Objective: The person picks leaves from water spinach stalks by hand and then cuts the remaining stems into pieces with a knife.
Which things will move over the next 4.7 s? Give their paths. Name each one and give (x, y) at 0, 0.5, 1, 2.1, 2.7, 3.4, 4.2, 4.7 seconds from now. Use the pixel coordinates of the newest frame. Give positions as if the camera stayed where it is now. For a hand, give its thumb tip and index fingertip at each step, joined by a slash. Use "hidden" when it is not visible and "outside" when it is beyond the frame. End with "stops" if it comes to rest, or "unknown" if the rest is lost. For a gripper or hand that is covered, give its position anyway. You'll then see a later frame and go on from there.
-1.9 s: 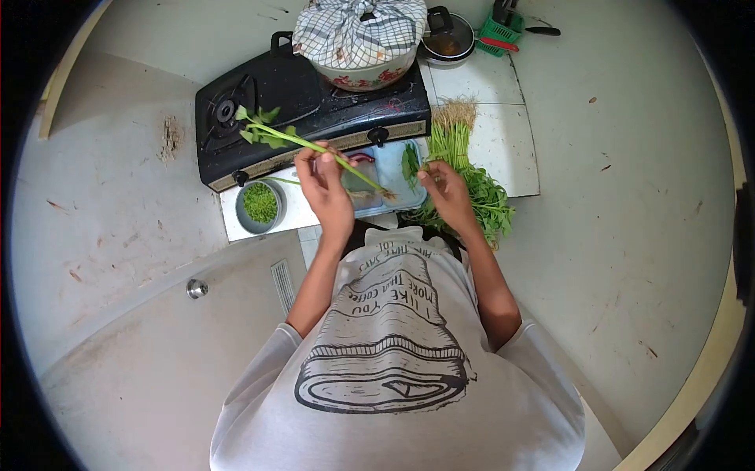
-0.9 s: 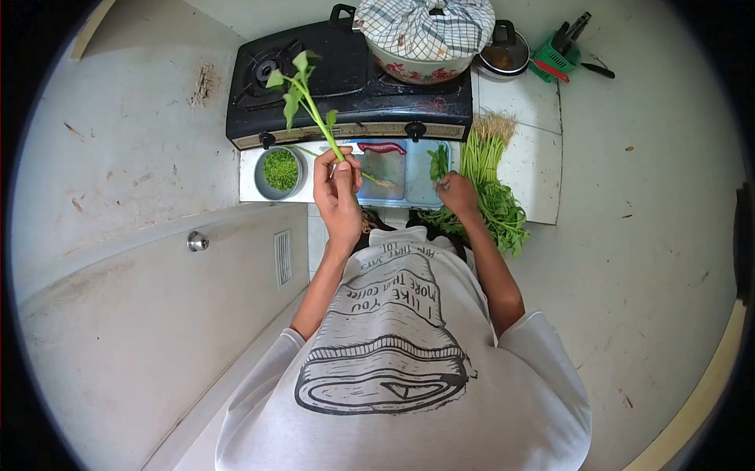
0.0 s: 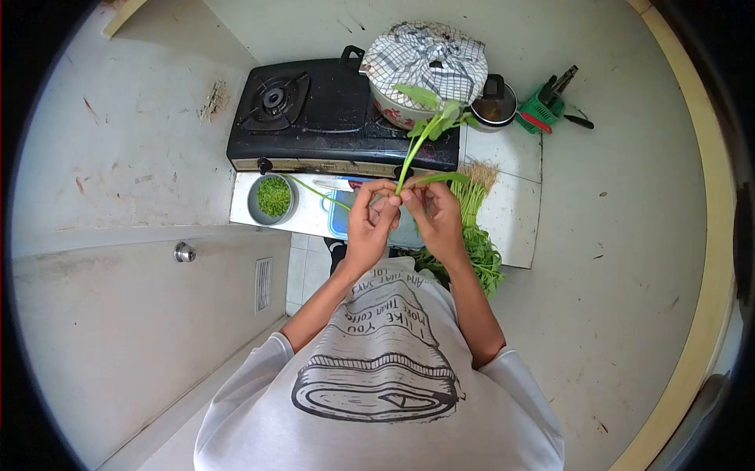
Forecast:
leafy water spinach stalk: (399, 188) (402, 195) (398, 214) (360, 155) (386, 156) (391, 166) (391, 179) (387, 188)
left hand: (395, 199)/(397, 191) (401, 209)/(400, 202) (394, 222)/(392, 215) (353, 158)/(360, 155) (379, 155)/(387, 153) (384, 169)/(389, 167) (385, 179)/(388, 178) (378, 186)/(380, 183)
right hand: (403, 195)/(403, 187) (405, 211)/(396, 208) (392, 219)/(385, 223) (416, 228)/(424, 231) (402, 175)/(406, 164) (389, 174)/(395, 168) (393, 184)/(387, 183) (389, 194)/(383, 190)

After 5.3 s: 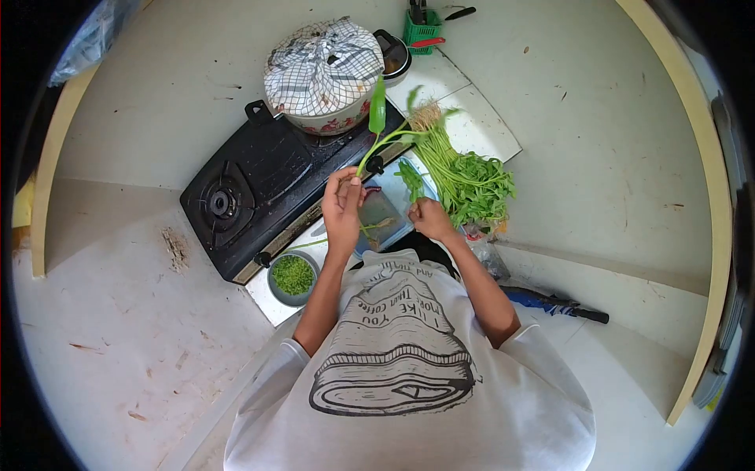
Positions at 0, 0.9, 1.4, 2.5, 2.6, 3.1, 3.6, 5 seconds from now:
leafy water spinach stalk: (359, 174) (356, 177) (387, 172) (396, 180) (396, 181) (373, 181) (371, 184) (383, 192)
left hand: (358, 181)/(359, 173) (353, 181)/(355, 173) (385, 182)/(384, 173) (397, 194)/(394, 178) (396, 193)/(393, 178) (371, 190)/(370, 178) (369, 191)/(370, 177) (380, 197)/(384, 186)
right hand: (409, 214)/(415, 213) (422, 199)/(426, 196) (405, 168)/(399, 154) (406, 182)/(406, 174) (410, 178)/(411, 174) (417, 201)/(412, 194) (417, 196)/(417, 187) (394, 181)/(393, 171)

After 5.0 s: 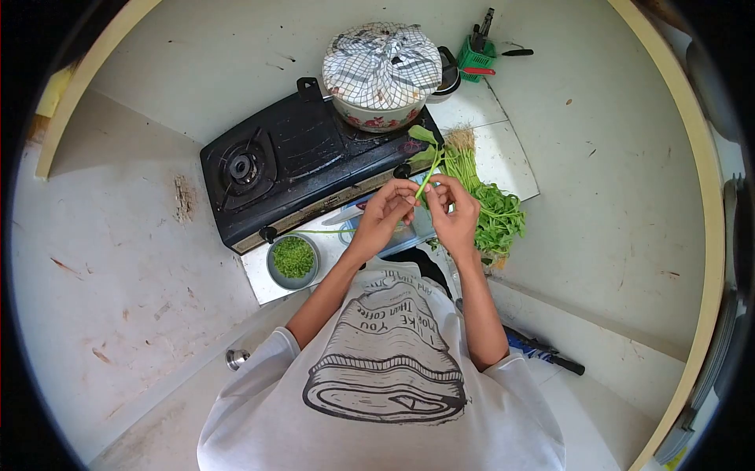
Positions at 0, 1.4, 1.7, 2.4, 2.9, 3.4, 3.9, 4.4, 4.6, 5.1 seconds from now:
leafy water spinach stalk: (416, 197) (381, 184) (383, 181) (419, 188) (424, 194) (429, 202) (428, 206) (403, 191) (393, 186) (383, 183)
left hand: (412, 200)/(418, 191) (378, 184)/(385, 174) (381, 179)/(387, 171) (415, 195)/(417, 185) (417, 203)/(420, 193) (424, 209)/(433, 193) (423, 215)/(433, 199) (404, 197)/(411, 182) (394, 190)/(402, 178) (385, 186)/(392, 174)
right hand: (429, 189)/(430, 179) (423, 210)/(421, 205) (422, 209)/(425, 207) (447, 176)/(444, 162) (448, 187)/(448, 176) (447, 196)/(452, 182) (441, 203)/(447, 192) (444, 211)/(442, 208) (436, 227)/(434, 222) (432, 203)/(438, 195)

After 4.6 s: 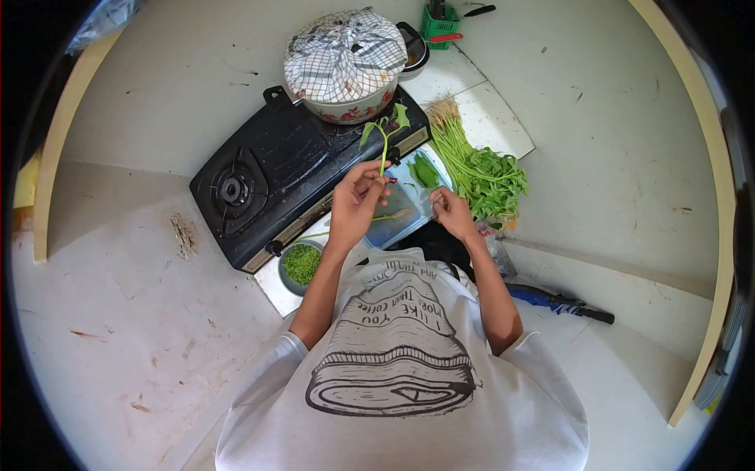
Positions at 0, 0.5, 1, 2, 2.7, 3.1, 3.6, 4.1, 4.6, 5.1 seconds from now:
leafy water spinach stalk: (381, 175) (370, 175) (376, 168) (405, 178) (388, 175) (382, 177) (378, 176) (383, 169) (377, 170) (367, 170)
left hand: (383, 180)/(388, 165) (372, 178)/(378, 163) (375, 167)/(381, 157) (405, 184)/(406, 171) (387, 176)/(388, 168) (380, 176)/(384, 170) (376, 174)/(380, 167) (381, 169)/(387, 159) (375, 170)/(383, 162) (367, 166)/(377, 162)
right hand: (437, 204)/(434, 199) (428, 181)/(432, 171) (440, 191)/(445, 185) (417, 175)/(417, 162) (434, 180)/(433, 177) (426, 186)/(426, 179) (432, 190)/(429, 186) (433, 161)/(436, 155) (424, 152)/(427, 144) (411, 161)/(414, 150)

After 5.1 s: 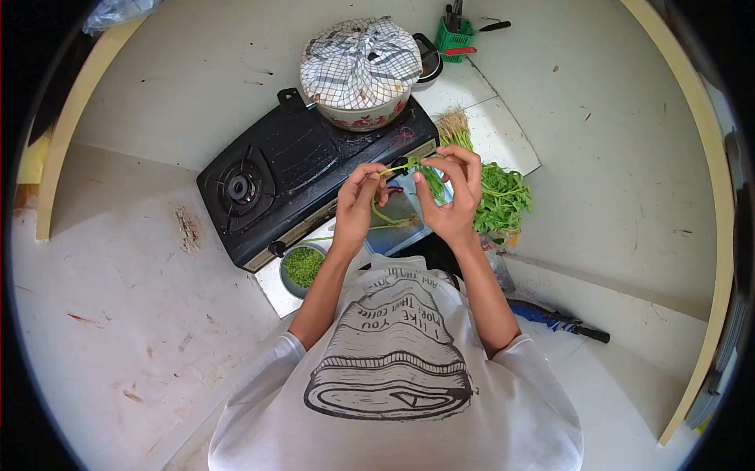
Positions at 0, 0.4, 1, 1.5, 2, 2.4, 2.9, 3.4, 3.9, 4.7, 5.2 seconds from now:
leafy water spinach stalk: (377, 179) (380, 180) (380, 178) (381, 175) (384, 173) (382, 181) (368, 189) (375, 191) (381, 191) (399, 200) (395, 201)
left hand: (377, 175)/(387, 171) (379, 176)/(391, 173) (392, 174)/(392, 167) (388, 170)/(392, 169) (395, 173)/(394, 168) (390, 171)/(391, 167) (376, 169)/(377, 167) (383, 172)/(386, 168) (389, 171)/(393, 169) (411, 186)/(413, 181) (404, 180)/(407, 174)
right hand: (421, 173)/(425, 162) (417, 177)/(412, 165) (416, 164)/(415, 155) (408, 171)/(407, 149) (407, 169)/(410, 145) (397, 182)/(404, 159) (446, 181)/(446, 175) (440, 171)/(442, 167) (451, 208)/(449, 199) (424, 186)/(421, 176) (429, 184)/(428, 180)

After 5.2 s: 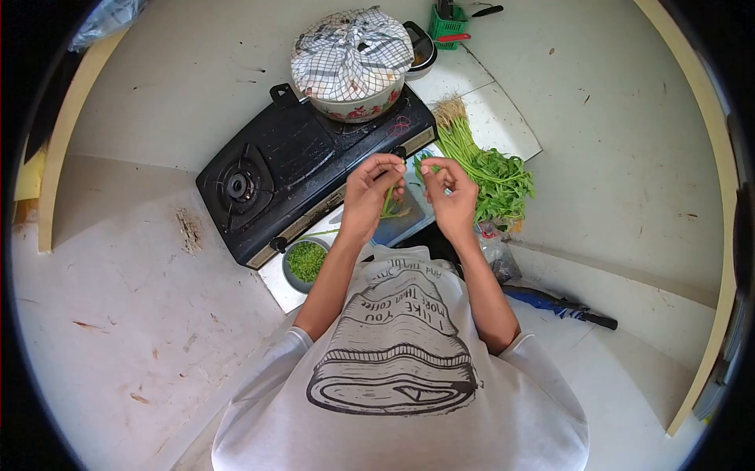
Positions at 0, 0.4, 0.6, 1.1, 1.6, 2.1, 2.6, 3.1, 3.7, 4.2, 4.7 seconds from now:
leafy water spinach stalk: (390, 191) (363, 191) (360, 192) (348, 200) (342, 207) (324, 235) (348, 228) (344, 231) (357, 225) (365, 217) (401, 196)
bare water spinach stem with root: (335, 231) (335, 231) (335, 231) (335, 231) (342, 229) (314, 240) (330, 223) (324, 234) (326, 223) (335, 233) (391, 200)
left hand: (399, 169)/(402, 163) (364, 163)/(366, 157) (360, 164)/(362, 158) (338, 164)/(339, 158) (311, 172)/(310, 166) (266, 228)/(264, 225) (303, 245)/(305, 236) (338, 232)/(339, 225) (363, 226)/(362, 210) (391, 211)/(391, 205) (414, 197)/(419, 195)
right hand: (425, 172)/(423, 167) (433, 196)/(433, 190) (426, 193)/(427, 186) (432, 204)/(430, 195) (401, 210)/(393, 200) (396, 216)/(391, 211) (414, 212)/(410, 213) (395, 221)/(393, 223) (391, 209)/(384, 202) (401, 207)/(398, 199) (437, 196)/(437, 188)

